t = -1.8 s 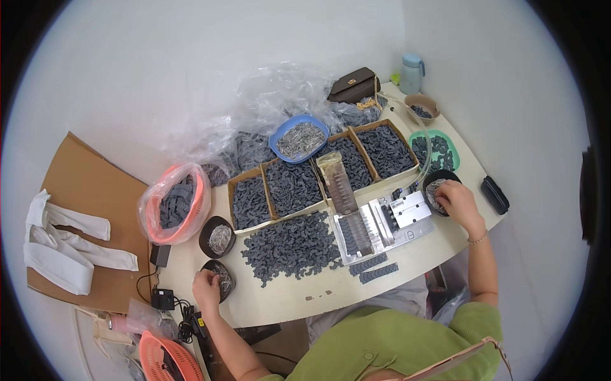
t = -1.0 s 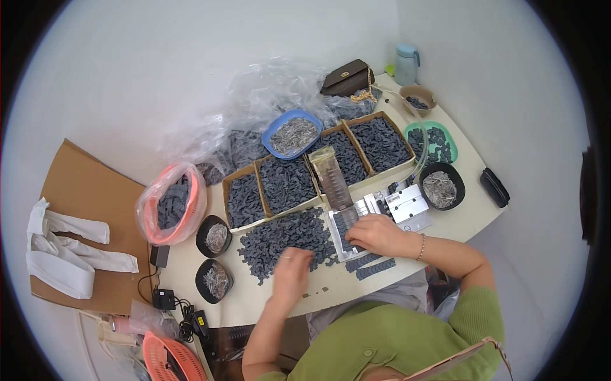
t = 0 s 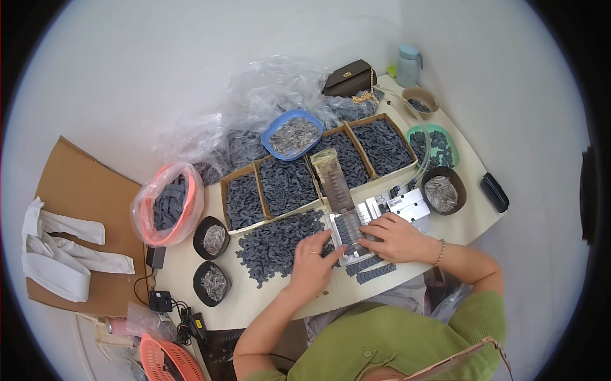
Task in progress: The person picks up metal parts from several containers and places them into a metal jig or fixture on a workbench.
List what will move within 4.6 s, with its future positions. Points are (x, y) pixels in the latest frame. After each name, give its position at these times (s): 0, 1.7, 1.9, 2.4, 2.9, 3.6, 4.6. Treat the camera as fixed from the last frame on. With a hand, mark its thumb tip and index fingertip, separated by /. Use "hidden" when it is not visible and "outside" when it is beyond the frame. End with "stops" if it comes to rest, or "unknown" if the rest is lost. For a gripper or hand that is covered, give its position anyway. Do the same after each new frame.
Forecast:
left hand: (325, 258)/(340, 244) (214, 237)/(212, 236) (216, 242)/(215, 240) (213, 237)/(210, 237) (347, 240)/(346, 238) (346, 243)/(351, 233) (347, 257)/(355, 246)
right hand: (378, 250)/(362, 241) (303, 143)/(307, 139) (310, 141)/(311, 136) (318, 144)/(319, 142) (355, 223)/(354, 217) (370, 250)/(360, 243) (366, 242)/(364, 237)

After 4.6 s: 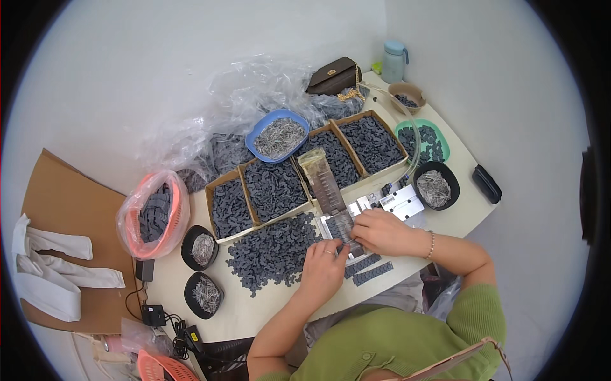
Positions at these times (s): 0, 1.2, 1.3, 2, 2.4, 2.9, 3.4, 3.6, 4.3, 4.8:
hinged clear brownish jig cover: (322, 180) (322, 180) (322, 180) (322, 180) (322, 180) (322, 180) (322, 180) (322, 184) (344, 232) (343, 229)
left hand: (341, 259)/(348, 247) (340, 243)/(337, 223) (341, 244)/(339, 223) (356, 255)/(346, 228) (348, 257)/(345, 236) (345, 256)/(348, 240) (335, 251)/(332, 237) (345, 250)/(338, 232) (300, 242)/(297, 235) (410, 360)/(418, 345)
right hand: (359, 242)/(357, 237) (368, 239)/(354, 226) (367, 240)/(352, 226) (359, 226)/(347, 214) (367, 233)/(349, 226) (369, 237)/(351, 229) (362, 229)/(345, 217) (328, 171)/(319, 146) (363, 273)/(353, 267) (361, 236)/(351, 236)

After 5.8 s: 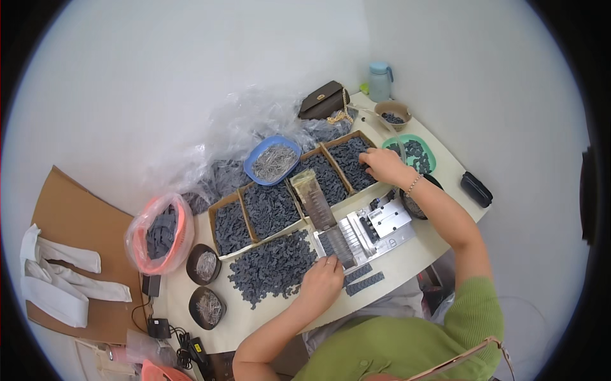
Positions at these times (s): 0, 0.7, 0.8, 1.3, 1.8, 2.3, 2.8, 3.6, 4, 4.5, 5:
left hand: (339, 275)/(340, 264) (342, 265)/(340, 263) (332, 257)/(331, 255) (179, 220)/(177, 216) (241, 220)/(241, 218) (332, 279)/(336, 269) (329, 260)/(323, 253) (309, 267)/(313, 258) (332, 286)/(339, 274) (280, 222)/(279, 219) (274, 213)/(272, 210)
right hand: (369, 170)/(366, 165) (355, 208)/(347, 203) (353, 217)/(346, 213) (359, 235)/(353, 232) (351, 246)/(343, 243) (352, 242)/(342, 239) (340, 263)/(332, 257) (345, 247)/(339, 243) (344, 261)/(340, 257) (350, 274)/(337, 268) (333, 187)/(333, 187)

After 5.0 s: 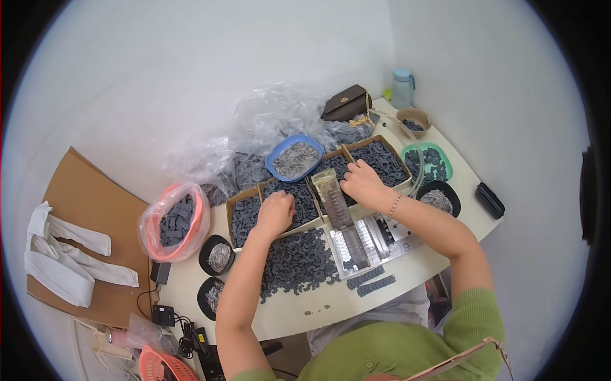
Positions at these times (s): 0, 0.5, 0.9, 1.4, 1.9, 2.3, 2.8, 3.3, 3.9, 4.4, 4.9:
left hand: (292, 210)/(290, 207) (345, 263)/(343, 258) (349, 263)/(347, 257) (334, 270)/(336, 261) (304, 247)/(305, 245) (337, 259)/(341, 252) (333, 271)/(338, 259) (309, 258)/(312, 253) (340, 249)/(340, 246) (321, 253)/(321, 244) (309, 243)/(308, 240)
right hand: (352, 189)/(352, 188) (351, 234)/(350, 228) (351, 251)/(351, 246) (359, 266)/(353, 259) (328, 257)/(324, 251) (346, 238)/(343, 234) (352, 258)/(342, 252) (331, 263)/(330, 257) (349, 239)/(350, 235) (354, 251)/(344, 243) (428, 161)/(424, 156)

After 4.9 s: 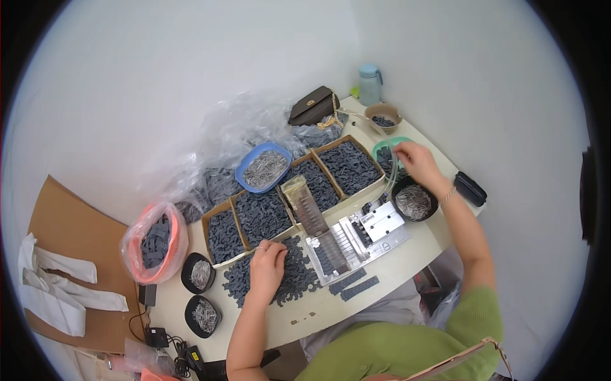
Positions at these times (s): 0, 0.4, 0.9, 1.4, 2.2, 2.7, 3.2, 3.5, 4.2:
left hand: (285, 252)/(284, 249) (296, 256)/(297, 251) (315, 261)/(319, 248) (265, 282)/(263, 270) (250, 286)/(249, 286) (339, 277)/(337, 264) (338, 276)/(320, 246) (327, 274)/(308, 243) (204, 277)/(201, 276)
right hand: (400, 156)/(395, 152) (408, 163)/(406, 161) (350, 221)/(352, 216) (326, 248)/(322, 241) (412, 202)/(410, 199) (353, 258)/(348, 254) (355, 270)/(342, 261) (356, 277)/(343, 262) (276, 176)/(275, 172)

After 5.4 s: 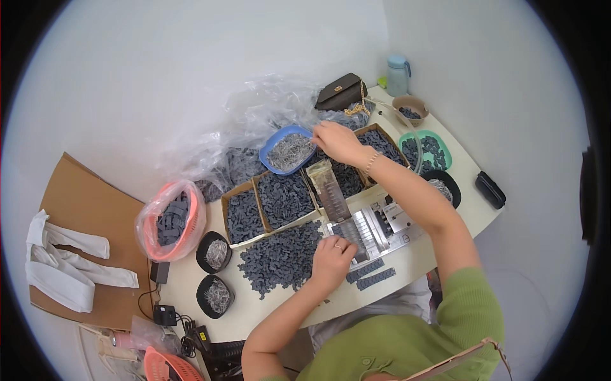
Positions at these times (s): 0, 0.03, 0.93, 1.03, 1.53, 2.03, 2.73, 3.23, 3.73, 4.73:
left hand: (351, 253)/(354, 246) (351, 254)/(354, 246) (345, 248)/(337, 227) (348, 249)/(339, 227) (360, 262)/(347, 233) (361, 269)/(347, 240) (361, 266)/(345, 233) (359, 271)/(348, 238) (358, 278)/(343, 246) (342, 233)/(340, 229)
right hand: (314, 142)/(319, 141) (316, 148)/(321, 147) (357, 235)/(349, 225) (361, 236)/(351, 225) (366, 244)/(355, 231) (367, 245)/(354, 229) (370, 239)/(355, 231) (370, 229)/(353, 230) (357, 251)/(358, 242) (323, 178)/(323, 161)

